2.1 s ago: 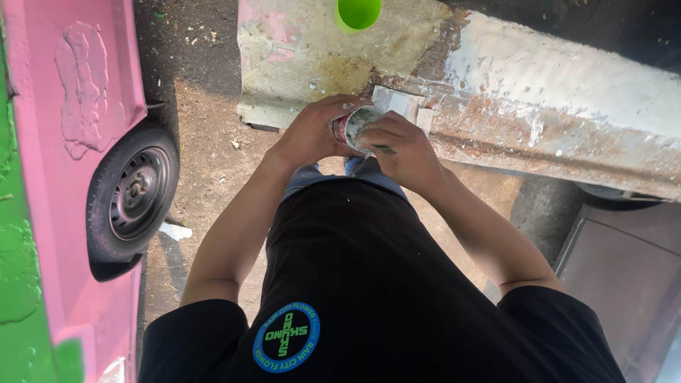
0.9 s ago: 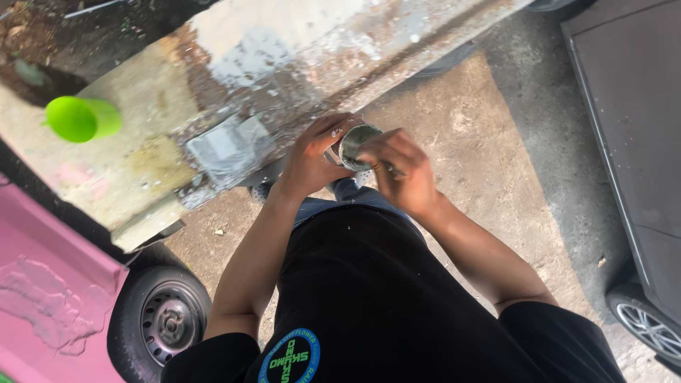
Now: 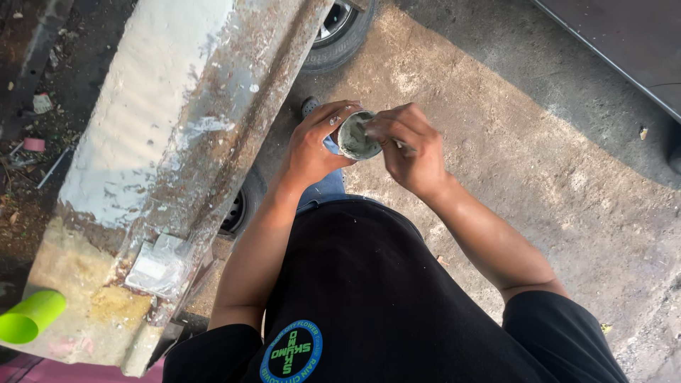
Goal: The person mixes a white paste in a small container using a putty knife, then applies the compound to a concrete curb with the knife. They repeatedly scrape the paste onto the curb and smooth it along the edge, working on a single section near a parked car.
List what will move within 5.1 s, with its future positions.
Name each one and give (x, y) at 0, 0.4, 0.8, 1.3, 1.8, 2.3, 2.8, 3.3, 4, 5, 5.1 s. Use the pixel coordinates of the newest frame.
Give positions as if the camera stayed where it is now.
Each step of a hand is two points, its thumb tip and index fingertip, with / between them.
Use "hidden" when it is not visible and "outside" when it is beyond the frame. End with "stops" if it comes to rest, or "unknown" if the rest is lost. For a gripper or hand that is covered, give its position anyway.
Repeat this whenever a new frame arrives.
small red cup of paste: (359, 135) (369, 63) outside outside outside outside outside outside outside outside outside
green-handled putty knife: (392, 140) (411, 64) outside outside outside outside outside outside outside outside outside
left hand: (358, 156)/(356, 107) (364, 88)/(373, 25) (374, 17)/outside outside outside outside outside outside outside outside outside
right hand: (379, 137)/(371, 135) (400, 62)/(395, 50) outside outside outside outside outside outside outside outside outside

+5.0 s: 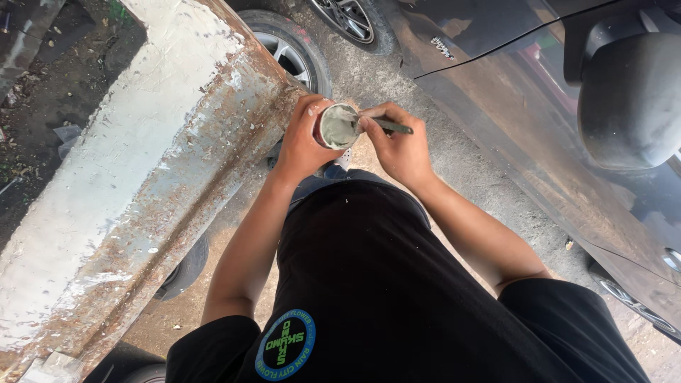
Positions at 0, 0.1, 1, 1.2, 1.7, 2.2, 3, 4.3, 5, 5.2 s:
small red cup of paste: (336, 127) (336, 126) (340, 137) (344, 130) (353, 118) (349, 127) (328, 142) (257, 167) (236, 129) (238, 99)
green-handled putty knife: (382, 124) (377, 122) (387, 124) (398, 125) (401, 135) (390, 172) (370, 174) (281, 169) (268, 112) (261, 108)
left hand: (346, 146)/(332, 105) (344, 151)/(334, 102) (331, 174)/(356, 114) (335, 166)/(359, 104) (368, 137)/(355, 85) (353, 152)/(355, 99) (340, 167)/(332, 115) (271, 185)/(248, 144) (259, 147)/(222, 109) (265, 116)/(224, 80)
right hand: (363, 121)/(363, 120) (361, 127)/(361, 117) (367, 128)/(368, 122) (377, 124)/(380, 120) (384, 125)/(383, 117) (385, 171)/(365, 154) (353, 169)/(346, 166) (270, 167)/(264, 164) (261, 120)/(256, 117) (251, 113)/(247, 111)

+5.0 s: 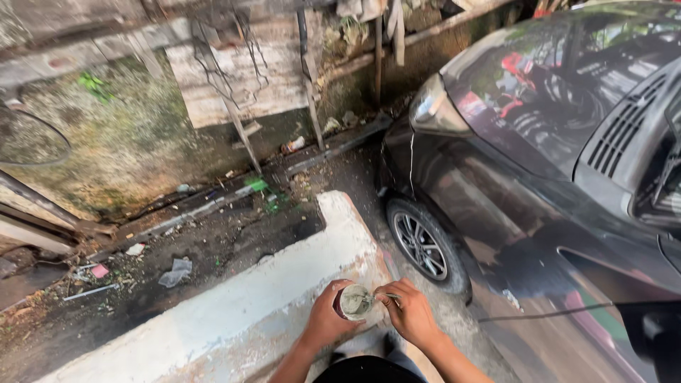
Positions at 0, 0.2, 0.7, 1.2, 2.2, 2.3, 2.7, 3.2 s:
small red cup of paste: (353, 302) (360, 282) (367, 271) (373, 287) (336, 304) (336, 304) (323, 304) (314, 310)
green-handled putty knife: (387, 297) (379, 293) (390, 259) (387, 276) (359, 280) (354, 292) (344, 297) (342, 303)
left hand: (364, 322)/(351, 284) (375, 300)/(356, 268) (380, 278)/(361, 255) (388, 298)/(364, 272) (352, 315)/(327, 287) (351, 314)/(327, 285) (338, 312)/(314, 285) (331, 321)/(306, 293)
right hand: (380, 301)/(377, 297) (370, 294)/(369, 292) (383, 262)/(381, 263) (379, 280)/(377, 278) (348, 285)/(345, 284) (343, 295)/(341, 292) (335, 302)/(329, 301) (334, 306)/(332, 304)

